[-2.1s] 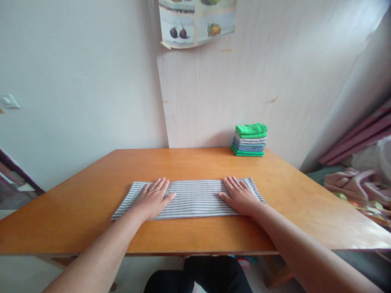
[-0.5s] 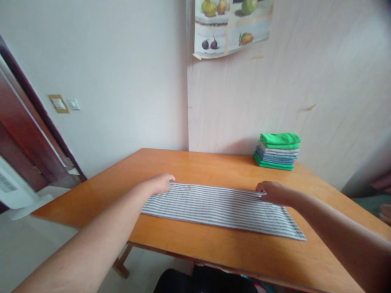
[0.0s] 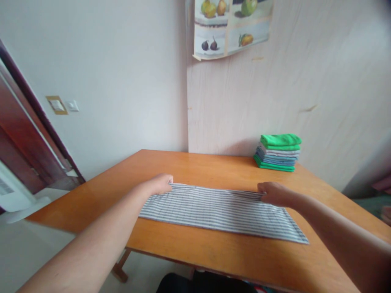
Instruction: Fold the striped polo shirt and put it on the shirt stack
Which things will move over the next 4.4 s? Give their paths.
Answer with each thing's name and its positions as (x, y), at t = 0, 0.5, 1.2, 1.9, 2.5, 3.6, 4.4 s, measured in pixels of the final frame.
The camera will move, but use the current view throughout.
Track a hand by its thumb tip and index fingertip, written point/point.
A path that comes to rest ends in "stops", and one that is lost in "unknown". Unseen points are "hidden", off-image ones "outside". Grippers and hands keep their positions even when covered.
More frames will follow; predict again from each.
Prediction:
striped polo shirt: (212, 209) (214, 174) (215, 207) (220, 207) (215, 207) stops
left hand: (168, 189)/(170, 188) (158, 173)/(161, 170) (152, 213)/(156, 207) (172, 201)/(171, 200) (199, 213)/(197, 199) (155, 198)/(157, 201) (155, 197)/(152, 199)
right hand: (266, 197)/(263, 197) (283, 180)/(281, 178) (298, 231)/(289, 225) (310, 220)/(307, 223) (275, 204)/(274, 206) (207, 208)/(210, 193) (207, 208)/(209, 193)

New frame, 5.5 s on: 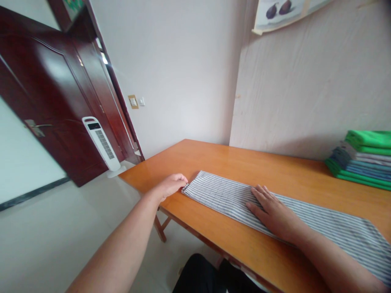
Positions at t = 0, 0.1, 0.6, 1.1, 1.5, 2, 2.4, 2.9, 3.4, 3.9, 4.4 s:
striped polo shirt: (260, 210) (259, 209) (253, 209) (241, 204) (239, 203) stops
left hand: (186, 185)/(187, 186) (186, 185)/(188, 185) (189, 182)/(190, 184) (188, 182)/(191, 184) (189, 183)/(192, 184) (187, 189)/(190, 188) (192, 187)/(197, 183) (195, 187)/(197, 184) (191, 188)/(193, 188) stops
right hand: (250, 206)/(251, 191) (250, 203)/(252, 190) (197, 195)/(199, 194) (193, 190)/(194, 194) (197, 181)/(200, 186) (197, 179)/(201, 185) (197, 179)/(200, 185) (197, 177)/(200, 184) (191, 188)/(189, 193) (195, 184)/(195, 188) (195, 189)/(187, 188)

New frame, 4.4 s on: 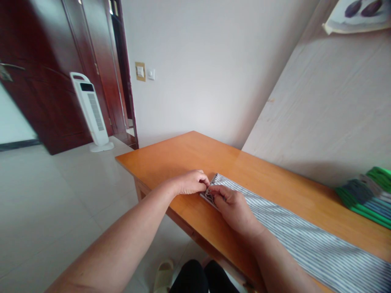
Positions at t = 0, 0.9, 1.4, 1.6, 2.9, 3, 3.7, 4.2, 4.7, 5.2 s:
left hand: (205, 189)/(209, 191) (205, 190)/(206, 190) (210, 174)/(214, 174) (213, 174)/(220, 173) (217, 176)/(215, 178) (216, 176)/(216, 179) (209, 175)/(210, 178) (212, 172)/(216, 174) (216, 172)/(220, 174) (219, 170)/(220, 174)
right hand: (217, 196)/(206, 192) (215, 198)/(208, 201) (211, 200)/(208, 201) (211, 200)/(208, 202) (211, 200)/(210, 204) (211, 200)/(210, 204) (211, 198)/(209, 198) (213, 196)/(210, 195) (210, 197)/(207, 197) (207, 203)/(205, 190)

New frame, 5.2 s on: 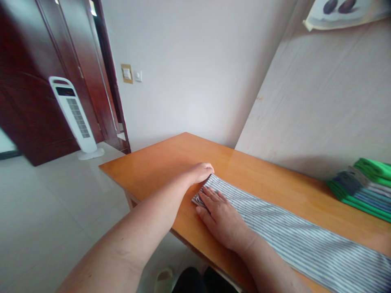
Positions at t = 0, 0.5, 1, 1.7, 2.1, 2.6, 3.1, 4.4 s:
left hand: (212, 172)/(213, 175) (210, 177)/(212, 176) (216, 170)/(217, 174) (227, 195)/(220, 180) (225, 194)/(219, 179) unknown
right hand: (199, 209)/(198, 194) (194, 220)/(195, 197) (240, 177)/(228, 173) (233, 189)/(236, 182) (230, 191)/(236, 184) (252, 208)/(260, 198) (274, 204)/(269, 198) (314, 237)/(320, 225)

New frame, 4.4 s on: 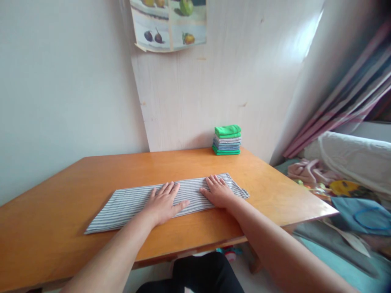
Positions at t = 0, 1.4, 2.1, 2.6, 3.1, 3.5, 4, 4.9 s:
striped polo shirt: (174, 199) (174, 199) (183, 196) (185, 197) stops
right hand: (200, 190)/(206, 179) (240, 172)/(240, 174) (244, 185)/(245, 186) (244, 189)/(243, 189) (244, 188)/(241, 188) (241, 189)/(240, 187) (242, 185)/(239, 187) (236, 180)/(235, 182)

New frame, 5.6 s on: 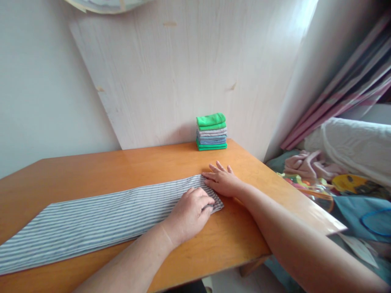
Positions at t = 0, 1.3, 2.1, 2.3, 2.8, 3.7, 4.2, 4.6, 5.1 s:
left hand: (211, 208)/(217, 207) (193, 194)/(190, 183) (188, 193)/(190, 181) (187, 193)/(189, 179) (166, 184)/(169, 172) (96, 213)/(94, 200) (115, 205)/(117, 193) (133, 213)/(133, 196) (134, 206)/(140, 193)
right hand: (205, 181)/(202, 174) (203, 183)/(201, 173) (191, 198)/(195, 180) (190, 198)/(195, 180) (188, 192)/(195, 177) unknown

